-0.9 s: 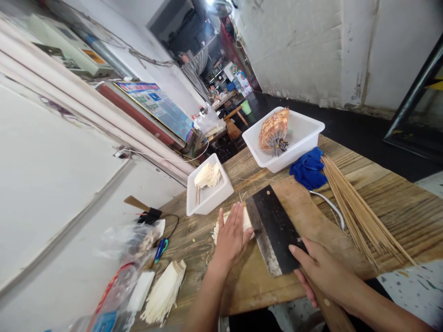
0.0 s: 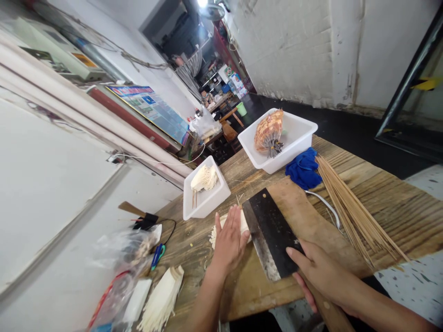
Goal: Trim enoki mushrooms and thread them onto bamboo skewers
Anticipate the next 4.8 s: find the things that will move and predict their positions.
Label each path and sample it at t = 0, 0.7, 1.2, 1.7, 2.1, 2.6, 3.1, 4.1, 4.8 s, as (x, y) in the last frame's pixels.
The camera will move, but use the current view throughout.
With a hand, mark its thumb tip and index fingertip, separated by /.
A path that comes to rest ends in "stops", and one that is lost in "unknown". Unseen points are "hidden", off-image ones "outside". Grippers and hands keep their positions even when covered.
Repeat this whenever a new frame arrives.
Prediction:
cleaver with wooden handle: (275, 242) (275, 244) (270, 239) (264, 238) (264, 242) (250, 235) (233, 234) (160, 287) hidden
enoki mushroom bunch: (230, 228) (230, 228) (230, 228) (230, 228) (227, 230) (225, 234) (211, 231) (144, 301) (159, 299)
left hand: (245, 230)/(240, 208) (246, 230)/(240, 208) (246, 229)/(241, 208) (245, 228)/(241, 208) (247, 227)/(239, 207) (242, 226)/(233, 206) (228, 226)/(216, 202) (155, 282)/(151, 270) (153, 278)/(156, 267)
right hand: (285, 248)/(290, 259) (280, 249)/(287, 263) (277, 242)/(282, 254) (272, 242)/(275, 252) (270, 244)/(272, 256) (254, 238)/(253, 244) (231, 251)/(245, 253) (153, 295)/(161, 300) unknown

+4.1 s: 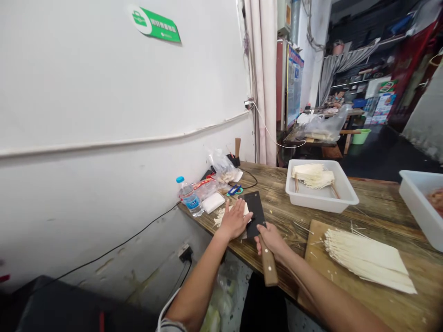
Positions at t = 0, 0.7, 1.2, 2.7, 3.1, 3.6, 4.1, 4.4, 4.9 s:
cleaver with wooden handle: (257, 221) hidden hidden outside outside stops
enoki mushroom bunch: (232, 214) (236, 223) stops
left hand: (251, 214)/(247, 202) (250, 209)/(247, 202) (424, 296)/(408, 253) (397, 275)/(403, 252) (394, 272)/(403, 252) unknown

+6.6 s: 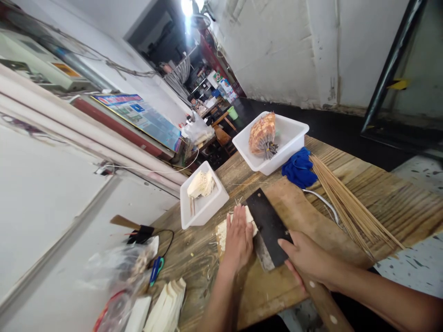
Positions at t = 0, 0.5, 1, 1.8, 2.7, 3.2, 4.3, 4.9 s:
cleaver with wooden handle: (270, 235) (250, 224) (203, 218) (200, 269) (289, 231) (284, 231) (284, 234) (283, 236)
enoki mushroom bunch: (237, 228) (232, 227) (178, 226) (199, 272) stops
left hand: (250, 225)/(245, 207) (242, 223)/(236, 203) (192, 227)/(177, 198) (197, 265)/(193, 253) (212, 231)/(204, 219) (252, 223)/(245, 208) stops
right hand: (279, 239)/(280, 249) (255, 231)/(255, 237) (208, 238)/(220, 243) (194, 275)/(203, 281) (296, 239)/(309, 254) (290, 238)/(297, 246) (295, 241)/(299, 247) (295, 243)/(298, 249)

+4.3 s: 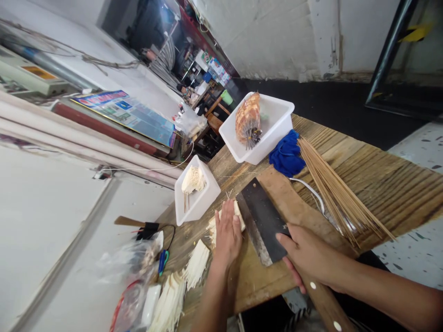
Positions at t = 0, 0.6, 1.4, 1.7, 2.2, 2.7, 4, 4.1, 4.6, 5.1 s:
cleaver with wooden handle: (267, 229) (265, 231) (259, 226) (262, 233) (252, 231) (225, 216) (195, 257) (197, 251) (267, 224) (268, 223)
enoki mushroom bunch: (227, 222) (227, 222) (227, 222) (227, 222) (224, 224) (201, 226) (194, 264) (194, 262) (194, 266) (194, 266)
left hand: (235, 217)/(234, 201) (235, 217)/(234, 201) (234, 216)/(233, 201) (235, 217)/(234, 201) (234, 217)/(232, 201) (217, 215)/(211, 193) (196, 249)/(196, 242) (198, 248)/(197, 242) (222, 225)/(212, 210) (239, 218)/(234, 202)
right hand: (278, 235)/(280, 242) (278, 237)/(279, 244) (268, 229)/(269, 238) (272, 236)/(272, 245) (258, 233)/(258, 242) (231, 227)/(233, 237) (197, 259)/(202, 264) (202, 253)/(211, 258) (272, 228)/(287, 240) (276, 230)/(280, 236)

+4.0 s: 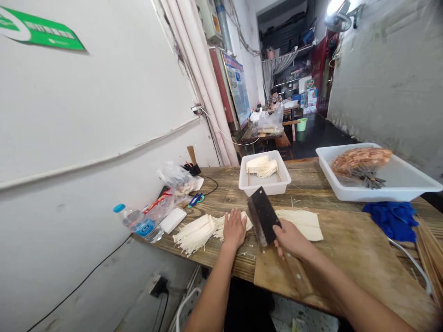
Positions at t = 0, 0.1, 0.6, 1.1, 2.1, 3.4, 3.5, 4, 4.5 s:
cleaver with wooden handle: (267, 223) (288, 223) (366, 255) (355, 255) (354, 253) (329, 237) (335, 238) (354, 230) (384, 225)
enoki mushroom bunch: (299, 224) (299, 224) (299, 224) (299, 224) (299, 224) (299, 223) (304, 224) (319, 218) (332, 212)
left hand: (245, 217)/(241, 210) (246, 217)/(241, 211) (306, 221)/(296, 203) (318, 228)/(312, 213) (318, 227)/(314, 213) (320, 227)/(312, 211) (324, 227)/(315, 210) (336, 215)/(325, 195) (358, 209)/(345, 182)
right hand: (268, 226)/(270, 233) (294, 227)/(299, 237) (375, 262)/(384, 284) (360, 266)/(365, 274) (362, 264)/(363, 268) (331, 245)/(327, 247) (336, 249)/(335, 252) (354, 244)/(356, 249) (383, 246)/(387, 249)

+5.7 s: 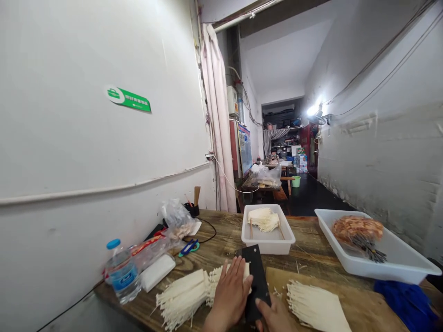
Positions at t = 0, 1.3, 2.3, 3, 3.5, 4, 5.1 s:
cleaver with wooden handle: (257, 288) (263, 279) (252, 290) (330, 306) outside outside outside
enoki mushroom bunch: (231, 280) (237, 274) (224, 288) (226, 288) (221, 288) stops
left hand: (252, 277)/(245, 261) (260, 269)/(253, 254) (243, 279)/(242, 270) (245, 280)/(241, 270) (273, 275)/(265, 259) (350, 319)/(333, 291) (342, 321)/(333, 296)
right hand: (250, 293)/(255, 299) (261, 291)/(268, 305) (250, 291)/(247, 300) (345, 323)/outside outside outside outside

